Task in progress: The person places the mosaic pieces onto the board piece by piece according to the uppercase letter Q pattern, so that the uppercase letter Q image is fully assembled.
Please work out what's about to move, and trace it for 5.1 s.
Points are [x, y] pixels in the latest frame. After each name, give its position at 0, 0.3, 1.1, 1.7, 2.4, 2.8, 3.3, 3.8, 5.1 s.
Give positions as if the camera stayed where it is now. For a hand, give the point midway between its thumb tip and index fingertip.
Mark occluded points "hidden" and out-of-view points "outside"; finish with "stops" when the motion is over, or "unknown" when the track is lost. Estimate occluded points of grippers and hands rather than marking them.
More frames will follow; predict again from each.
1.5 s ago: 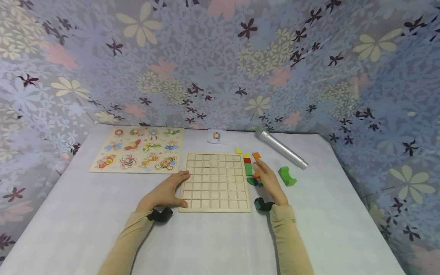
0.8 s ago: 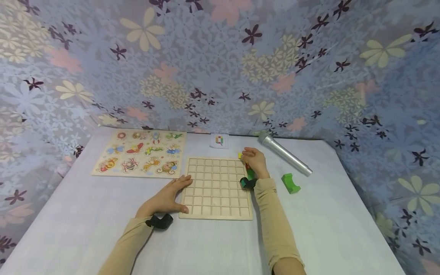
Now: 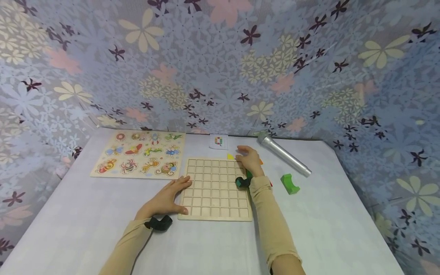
yellow quarter-circle tile: [230, 157] [229, 156] [224, 156] [224, 156] [221, 156] [220, 156] [223, 163] [222, 170] [223, 171]
right hand: [242, 151] [237, 151] [232, 153] [230, 151] [225, 152] [226, 152] [229, 161] [228, 168] [253, 157]

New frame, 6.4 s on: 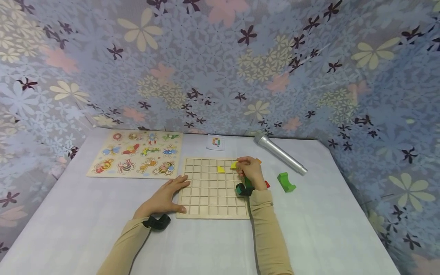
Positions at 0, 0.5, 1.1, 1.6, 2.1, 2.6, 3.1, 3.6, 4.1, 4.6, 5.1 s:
yellow quarter-circle tile: [234, 165] [213, 164] [204, 169] stops
red square tile: [246, 169] [246, 169] [246, 169] [246, 169] [246, 169] [249, 172] [239, 163] [217, 165] [212, 168] stops
right hand: [242, 162] [221, 162] [212, 166] [235, 160] [255, 166] [253, 170] [247, 163] [225, 163] [219, 165] [247, 165] [275, 182]

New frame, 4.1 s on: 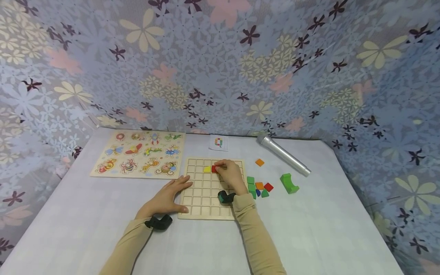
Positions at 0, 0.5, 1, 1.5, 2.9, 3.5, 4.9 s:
red square tile: [269, 186] [269, 186] [269, 186] [268, 186] [220, 186] [215, 191] [215, 192]
right hand: [221, 165] [250, 166] [277, 183] [274, 184] [224, 185] [219, 190] [258, 178]

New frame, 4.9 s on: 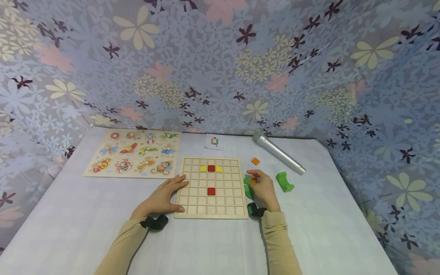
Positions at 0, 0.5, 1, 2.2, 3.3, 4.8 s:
green square tile: [247, 180] [244, 180] [227, 183] [220, 183] stops
green square tile: [247, 187] [247, 187] [247, 187] [247, 187] [247, 187] [220, 175]
right hand: [253, 177] [249, 175] [234, 179] [239, 177] [256, 184] [228, 170]

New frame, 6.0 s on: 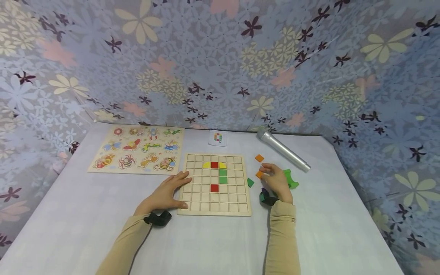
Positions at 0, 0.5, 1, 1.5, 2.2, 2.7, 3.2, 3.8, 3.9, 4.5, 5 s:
orange square tile: [260, 175] [259, 173] [245, 165] [214, 165] [206, 172] stops
orange square tile: [259, 158] [259, 158] [259, 158] [259, 158] [259, 158] [257, 160] [255, 161] [255, 163] [254, 162] [225, 162] [205, 179]
right hand: [267, 170] [262, 170] [250, 164] [220, 165] [210, 170] [262, 151] [261, 159] [259, 163] [259, 163] [232, 162] [213, 176]

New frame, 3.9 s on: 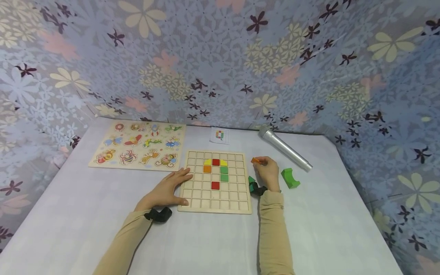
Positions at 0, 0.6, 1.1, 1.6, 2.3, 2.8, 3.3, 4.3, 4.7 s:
orange square tile: [256, 160] [227, 160] [207, 177] stops
green quarter-circle tile: [251, 180] [251, 180] [251, 180] [251, 180] [251, 180] [253, 178] [252, 169] [215, 176] [209, 181]
right hand: [261, 161] [234, 160] [214, 174] [216, 171] [256, 177] [255, 177] [255, 168] [222, 173] [217, 179]

